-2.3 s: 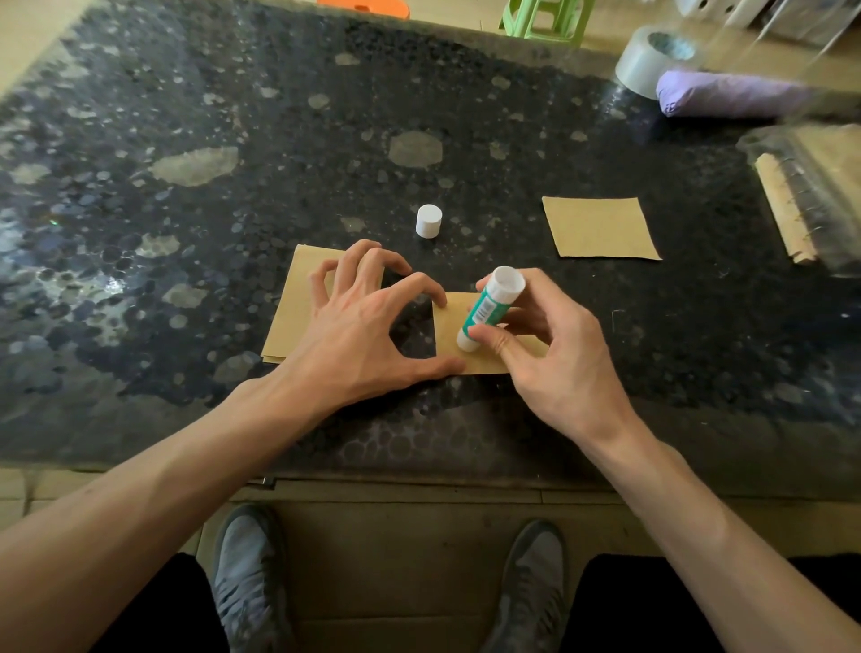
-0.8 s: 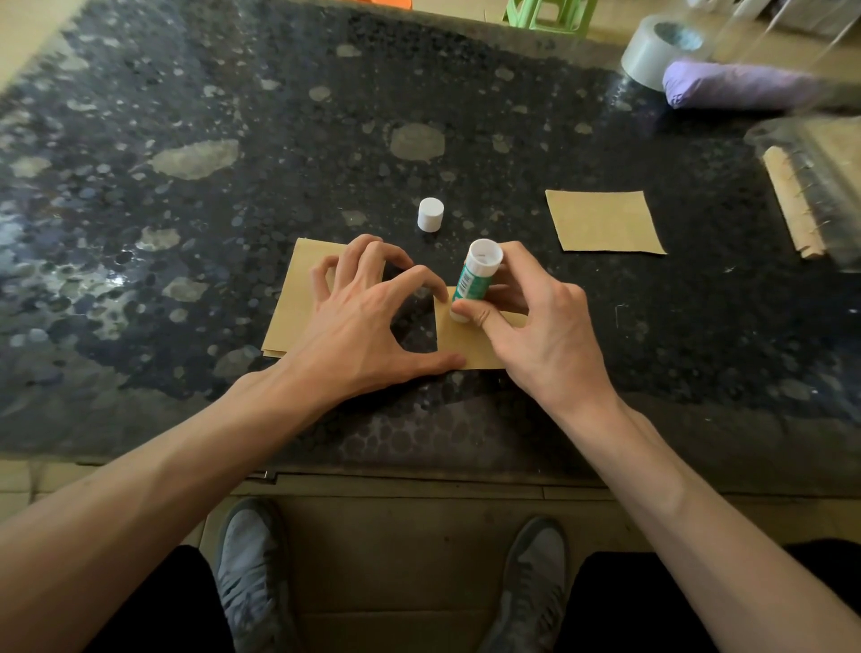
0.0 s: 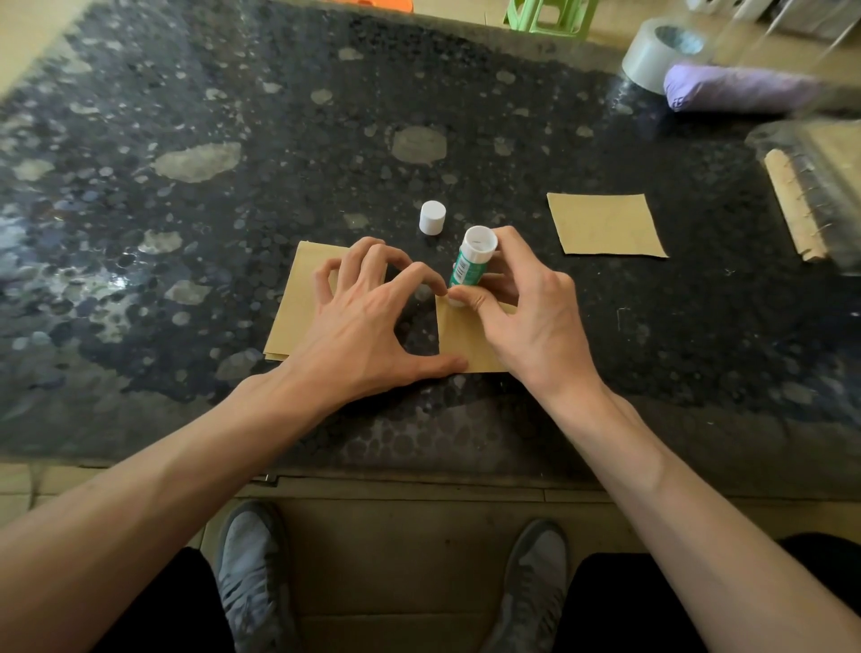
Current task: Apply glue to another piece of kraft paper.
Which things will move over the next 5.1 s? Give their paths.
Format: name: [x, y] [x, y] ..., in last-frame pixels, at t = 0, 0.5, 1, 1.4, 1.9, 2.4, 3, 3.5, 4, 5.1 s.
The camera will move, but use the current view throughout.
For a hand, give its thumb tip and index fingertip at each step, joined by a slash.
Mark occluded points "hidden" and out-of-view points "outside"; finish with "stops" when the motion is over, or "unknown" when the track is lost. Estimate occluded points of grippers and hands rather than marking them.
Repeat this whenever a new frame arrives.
green and white glue stick: [470, 265] [522, 230] [494, 300] [496, 298] [501, 296] [501, 288] [497, 275] [496, 268] [493, 263] [503, 264]
kraft paper piece: [482, 335] [497, 331] stops
right hand: [452, 285]/[473, 247] [499, 243]/[520, 220] [474, 324]/[490, 276] [467, 323]/[488, 284] [486, 319]/[500, 282] [478, 309]/[504, 279] [477, 296]/[501, 261] [477, 288]/[499, 254] [477, 283]/[497, 246] [483, 284]/[501, 244]

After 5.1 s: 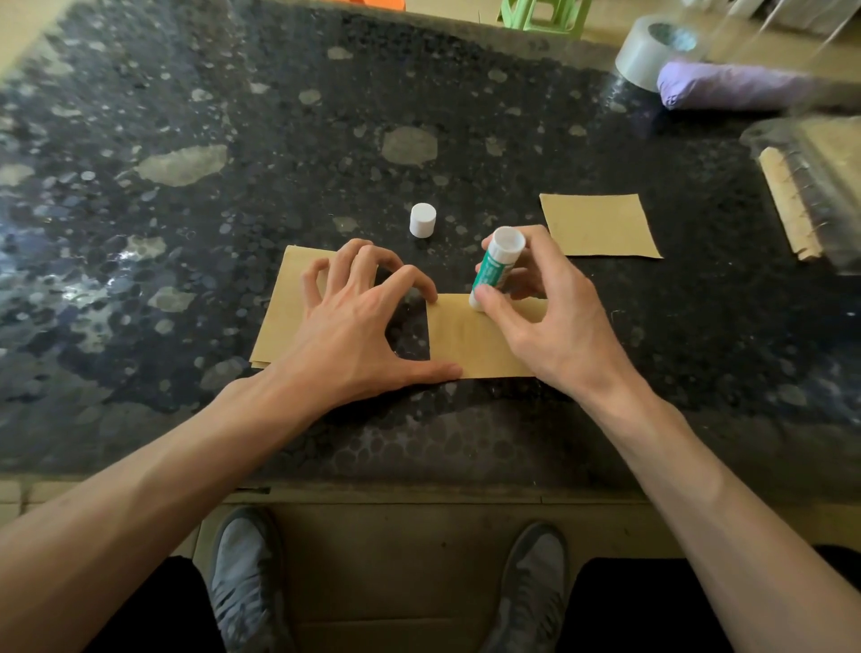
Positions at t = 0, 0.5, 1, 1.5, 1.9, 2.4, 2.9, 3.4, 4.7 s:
green and white glue stick: [494, 268] [497, 269] [507, 269] [519, 270] [530, 268] [544, 269] [557, 270] [568, 272] [492, 276]
right hand: [473, 288]/[492, 247] [492, 285]/[491, 253] [490, 282]/[502, 251] [510, 283]/[514, 252] [518, 284]/[525, 255] [529, 282]/[542, 253] [541, 283]/[557, 251] [552, 287]/[568, 257] [475, 291]/[488, 264]

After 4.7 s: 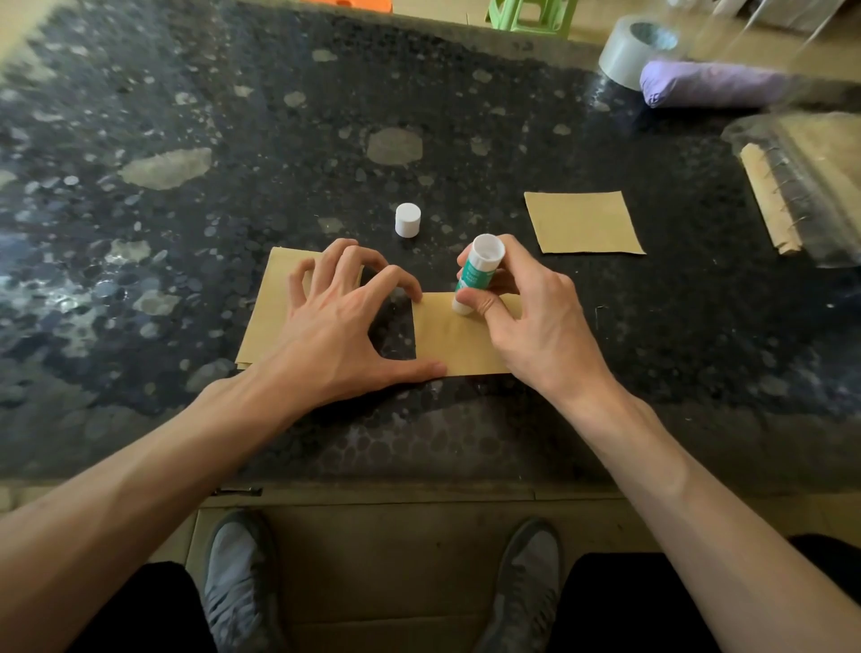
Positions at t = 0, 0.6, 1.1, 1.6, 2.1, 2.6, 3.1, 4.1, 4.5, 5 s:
green and white glue stick: [476, 273] [489, 275] [502, 276] [516, 273] [534, 269] [575, 248] [473, 279] [485, 282] [495, 284] [506, 282]
right hand: [459, 289]/[472, 262] [475, 291]/[482, 264] [486, 291]/[495, 264] [493, 287]/[517, 261] [505, 279]/[540, 263] [548, 247]/[573, 238] [459, 297]/[468, 258] [464, 297]/[490, 270] [483, 302]/[494, 268] [486, 299]/[512, 276]

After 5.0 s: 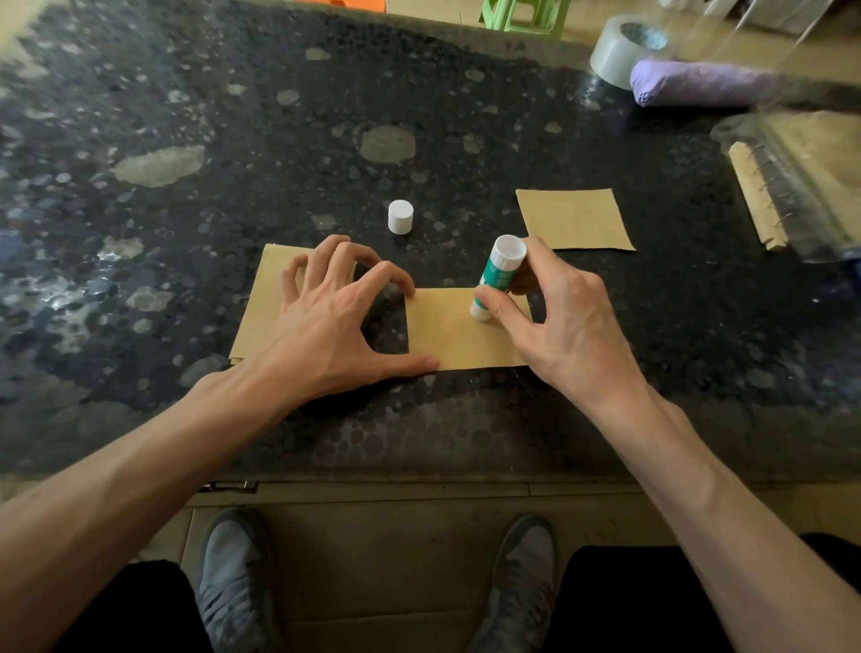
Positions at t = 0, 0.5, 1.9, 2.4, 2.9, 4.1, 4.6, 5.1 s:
green and white glue stick: [496, 277] [513, 280] [573, 268] [470, 281] [465, 288] [494, 289] [509, 291] [522, 289]
right hand: [477, 294]/[502, 271] [493, 297]/[518, 271] [554, 284]/[574, 263] [453, 290]/[460, 264] [453, 307]/[455, 258] [473, 303]/[492, 275] [494, 311]/[506, 283] [501, 305]/[523, 278]

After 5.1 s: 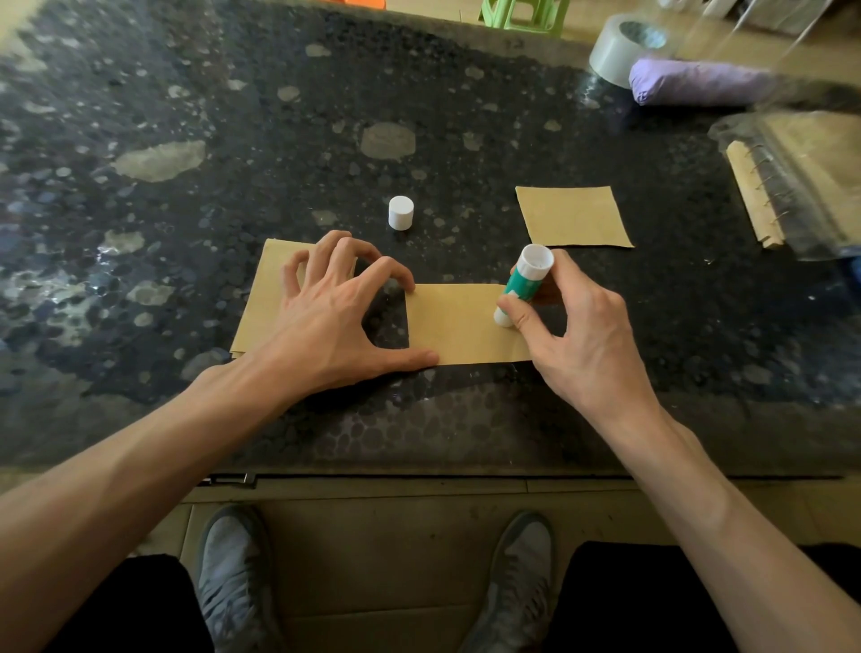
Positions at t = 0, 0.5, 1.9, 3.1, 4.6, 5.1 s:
green and white glue stick: [522, 284] [541, 286] [463, 279] [488, 283] [539, 280] [577, 267]
right hand: [501, 301]/[523, 273] [521, 301]/[544, 274] [440, 299]/[458, 262] [470, 302]/[485, 275] [523, 299]/[536, 272] [557, 280]/[566, 256]

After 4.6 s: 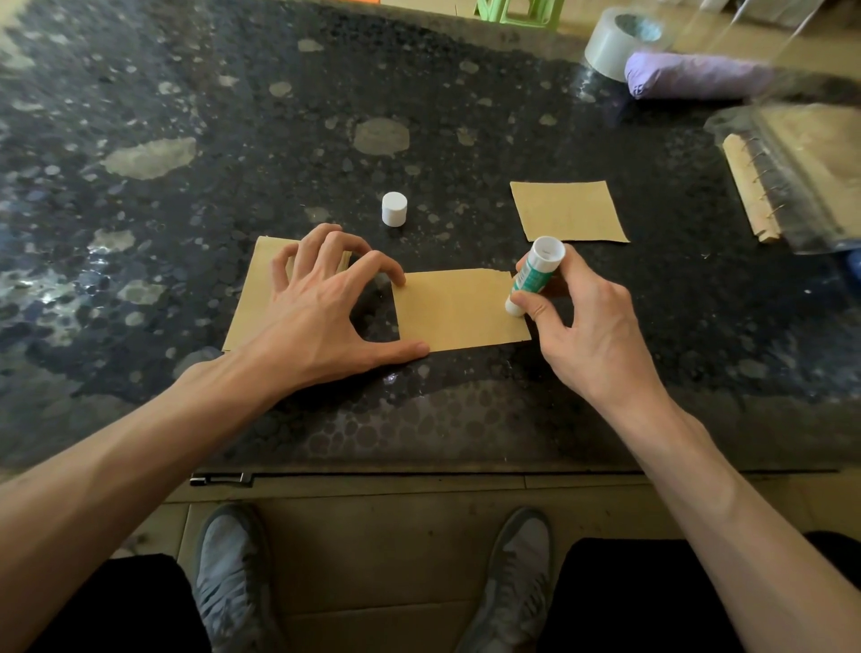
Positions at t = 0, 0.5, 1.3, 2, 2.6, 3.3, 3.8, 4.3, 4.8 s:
green and white glue stick: [533, 276] [571, 262] [415, 283] [415, 289] [414, 294] [417, 304] [420, 313] [436, 287] [412, 297]
left hand: [425, 348]/[400, 282] [427, 349]/[401, 282] [382, 300]/[397, 266] [401, 295]/[400, 265] stops
right hand: [517, 295]/[530, 268] [551, 276]/[560, 251] [407, 303]/[412, 271] [396, 311]/[412, 273] [392, 318]/[414, 281] [397, 331]/[414, 294] [409, 340]/[411, 303] [422, 308]/[428, 274] [396, 319]/[408, 274]

